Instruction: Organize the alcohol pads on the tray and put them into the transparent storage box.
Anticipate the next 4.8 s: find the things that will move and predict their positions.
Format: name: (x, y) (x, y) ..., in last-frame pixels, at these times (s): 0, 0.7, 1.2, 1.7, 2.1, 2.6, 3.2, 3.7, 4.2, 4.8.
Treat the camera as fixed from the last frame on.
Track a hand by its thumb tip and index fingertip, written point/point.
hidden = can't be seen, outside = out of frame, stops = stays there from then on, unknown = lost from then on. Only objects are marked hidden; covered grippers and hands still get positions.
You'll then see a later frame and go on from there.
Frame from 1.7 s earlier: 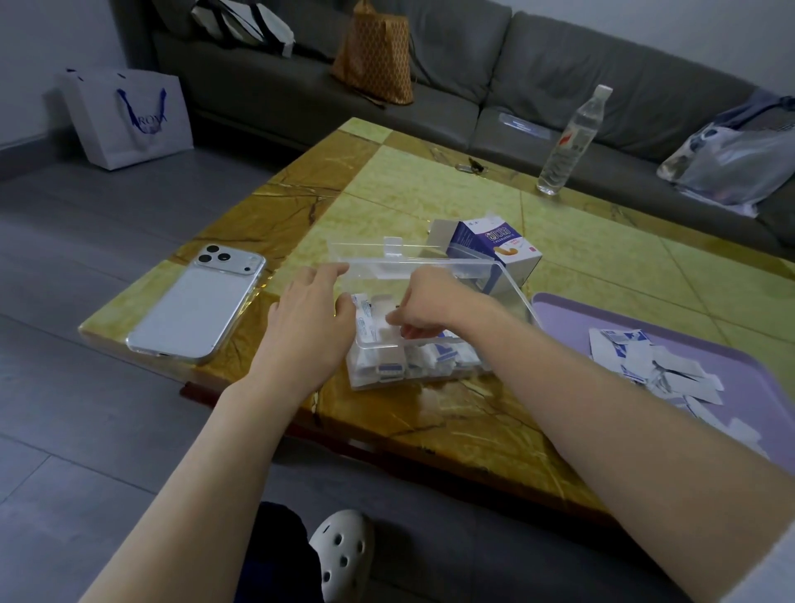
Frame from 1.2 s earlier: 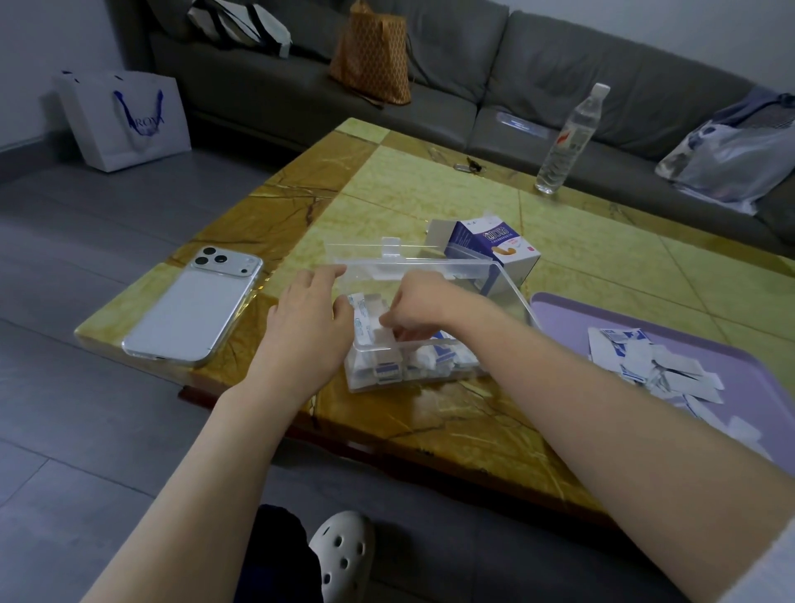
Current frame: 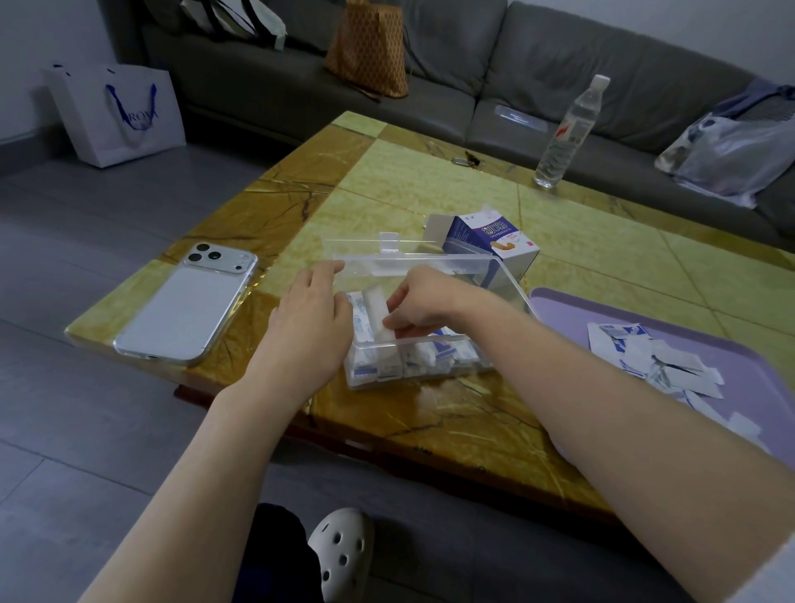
small stack of white pad packets: (379, 323) (363, 324) (372, 327) stops
right hand: (381, 322)/(391, 311) (359, 325)/(374, 313) (390, 292)/(390, 297) (389, 320)/(422, 312) (419, 327)/(427, 309) (413, 315)/(426, 298) (393, 325)/(419, 327) (427, 315)/(431, 313) (438, 309)/(438, 310) (440, 317)/(454, 325)

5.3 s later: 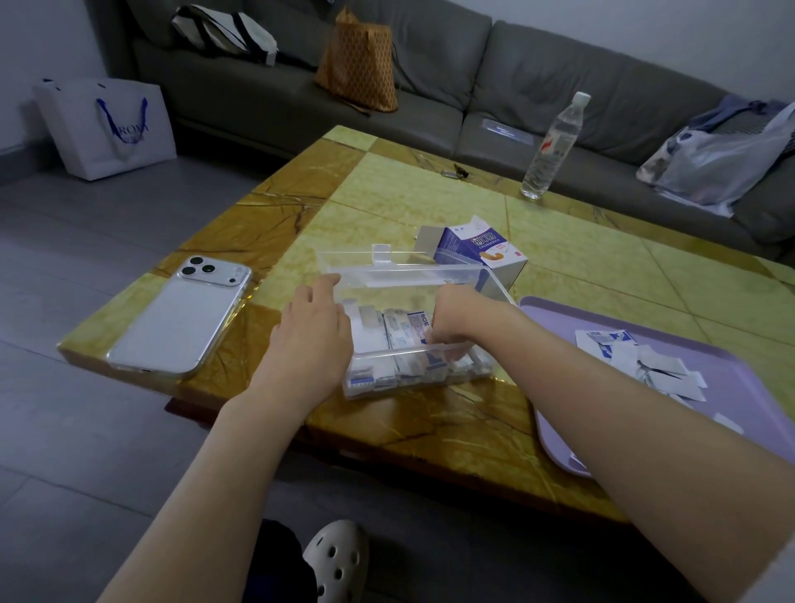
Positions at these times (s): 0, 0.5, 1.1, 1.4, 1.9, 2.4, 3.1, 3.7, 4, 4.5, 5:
stack of blue-and-white pad packets: hidden hidden hidden (615, 407) (615, 407) (618, 402) (609, 370) (600, 383) (593, 373) (615, 354) (608, 382)
left hand: (336, 301)/(338, 266) (335, 300)/(336, 262) (575, 365)/(604, 352) (624, 446)/(600, 384) (615, 455)/(587, 396) (604, 438)/(597, 410) (578, 367)/(574, 366) (588, 383)/(586, 378) (571, 356)/(575, 357) (598, 352)/(595, 312) (604, 384)/(594, 355)
right hand: (438, 337)/(445, 334) (420, 315)/(420, 321) (609, 336)/(603, 326) (630, 418)/(616, 383) (632, 427)/(624, 384) (624, 417)/(635, 401) (632, 392)/(627, 386) (606, 391)/(612, 374) (628, 392)/(614, 379) (643, 375)/(633, 370) (640, 386)/(612, 363)

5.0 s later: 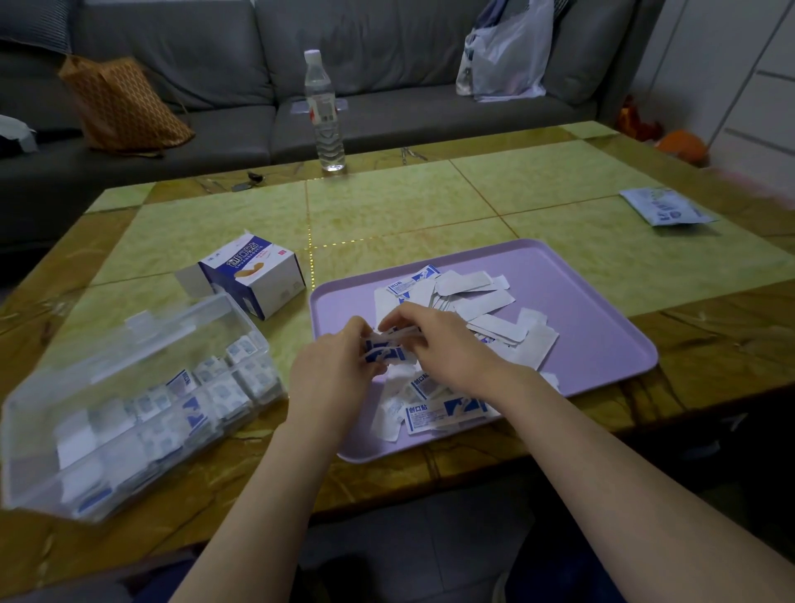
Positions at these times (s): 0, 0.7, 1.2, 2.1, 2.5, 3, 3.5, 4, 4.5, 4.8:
stack of blue-and-white pad packets: (386, 346) (387, 346) (384, 347) (381, 353) (382, 361) (369, 359) (363, 371) (366, 362) (371, 359) (365, 333)
left hand: (386, 349)/(368, 325) (374, 354)/(359, 328) (375, 351)/(367, 333) (365, 364)/(359, 350) (374, 367)/(367, 359) (355, 357)/(355, 357) (346, 371)/(349, 369) (345, 361)/(335, 368) (346, 373)/(349, 374) (340, 343)/(340, 347)
right hand: (414, 335)/(382, 326) (414, 346)/(397, 325) (406, 358)/(380, 326) (408, 370)/(376, 329) (396, 361)/(377, 337) (391, 348)/(371, 342) (395, 359)/(364, 355) (392, 353)/(368, 353) (404, 357)/(370, 344) (385, 319)/(372, 310)

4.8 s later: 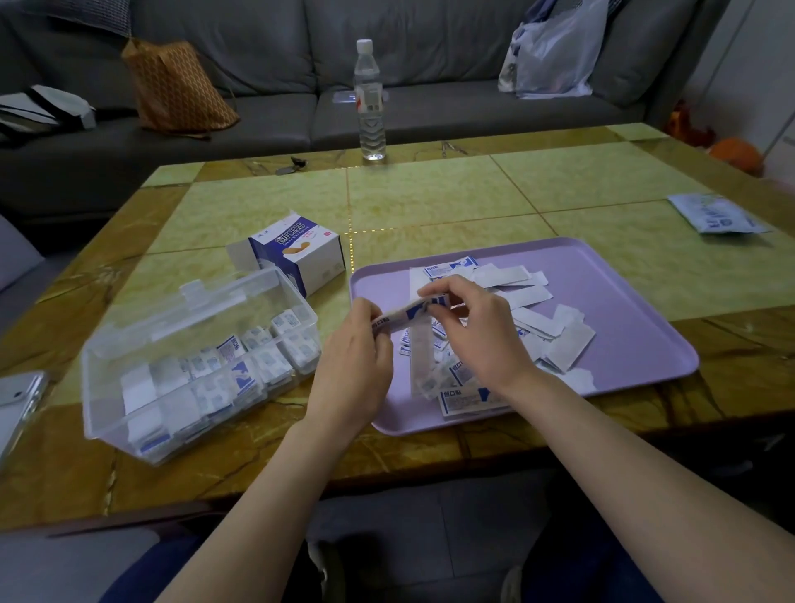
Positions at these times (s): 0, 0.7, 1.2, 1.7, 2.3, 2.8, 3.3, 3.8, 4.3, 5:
stack of blue-and-white pad packets: (409, 313) (416, 344) (419, 337) (413, 333) (332, 329) (192, 323) (184, 358) (161, 381) (173, 379) (178, 385)
left hand: (384, 321)/(384, 325) (398, 361)/(403, 350) (390, 350)/(400, 337) (389, 325)/(394, 330) (304, 311)/(312, 308) (118, 331)/(112, 298) (80, 372)/(75, 341) (85, 373)/(74, 339) (84, 374)/(73, 340) (80, 379)/(70, 344)
right hand: (428, 302)/(417, 292) (447, 359)/(412, 317) (442, 331)/(421, 324) (428, 337)/(414, 327) (341, 333)/(330, 324) (189, 326)/(210, 338) (190, 366)/(203, 362) (169, 370)/(182, 368) (178, 373)/(180, 367) (169, 351)/(182, 369)

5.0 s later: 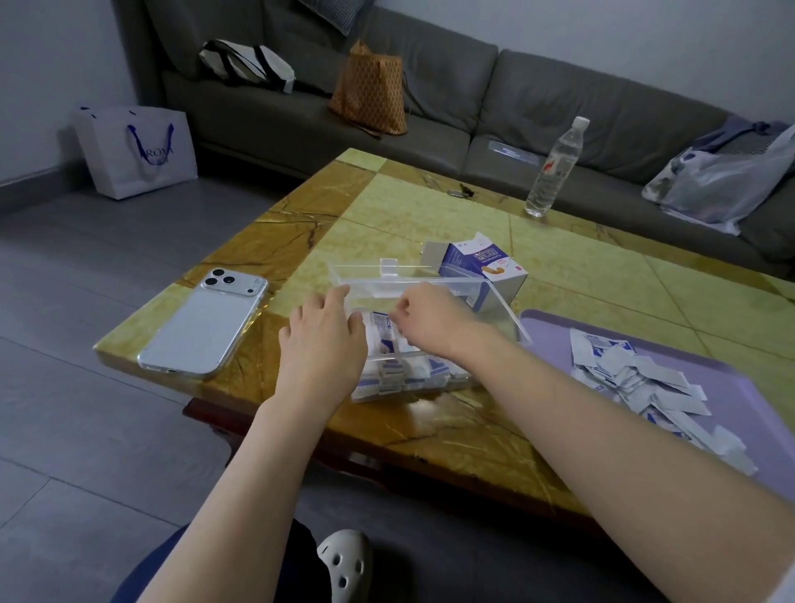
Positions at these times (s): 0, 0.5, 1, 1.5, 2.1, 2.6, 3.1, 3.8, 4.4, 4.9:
stack of blue-and-white pad packets: hidden hidden (618, 367) (605, 360) (625, 345) (610, 387) (634, 390) (623, 384) (615, 384) (632, 378)
left hand: (353, 306)/(344, 274) (498, 344)/(520, 322) (597, 400)/(604, 370) (593, 397)/(580, 380) (594, 398)/(586, 374) (599, 391)/(595, 370) (606, 373)/(607, 379) (594, 358)/(604, 364) (592, 367)/(595, 354) (568, 349)/(579, 342)
right hand: (397, 312)/(403, 331) (547, 321)/(547, 322) (657, 408)/(628, 357) (630, 371)/(594, 353) (638, 341)/(643, 365) (624, 398)/(606, 389) (639, 393)/(634, 387) (630, 405)/(631, 393) (618, 399)/(607, 389) (675, 378)/(677, 377)

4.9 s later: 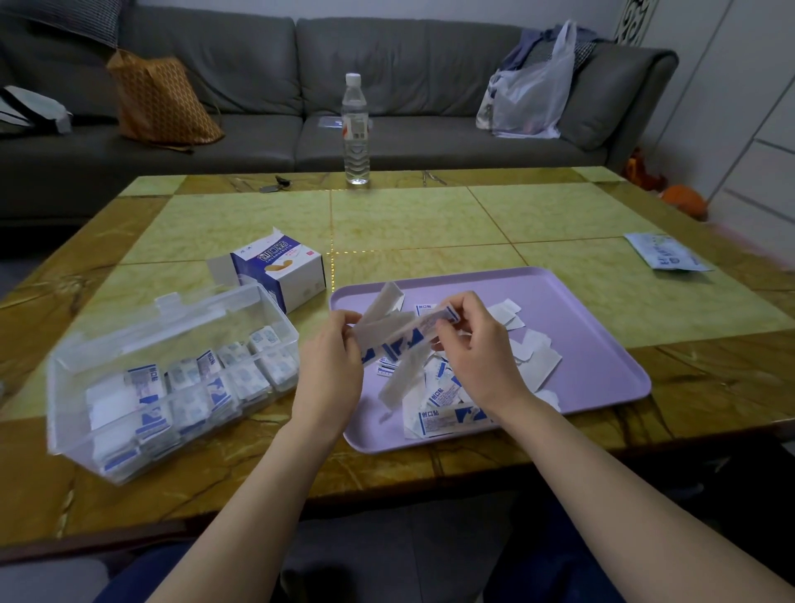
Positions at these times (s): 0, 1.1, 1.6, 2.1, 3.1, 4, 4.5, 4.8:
stack of blue-and-white pad packets: (397, 333) (409, 356) (403, 367) (398, 369) (330, 361) (134, 339) (168, 373) (165, 377)
left hand: (342, 326)/(357, 313) (393, 374)/(400, 361) (384, 384)/(391, 355) (376, 381)/(381, 359) (301, 349)/(317, 343) (67, 354)/(65, 323) (44, 384)/(35, 351) (51, 382)/(39, 350)
right hand: (439, 315)/(435, 316) (417, 371)/(405, 328) (409, 379)/(388, 356) (409, 365)/(392, 366) (350, 364)/(351, 361) (145, 324)/(150, 337) (194, 371)/(203, 376) (195, 378)/(203, 380)

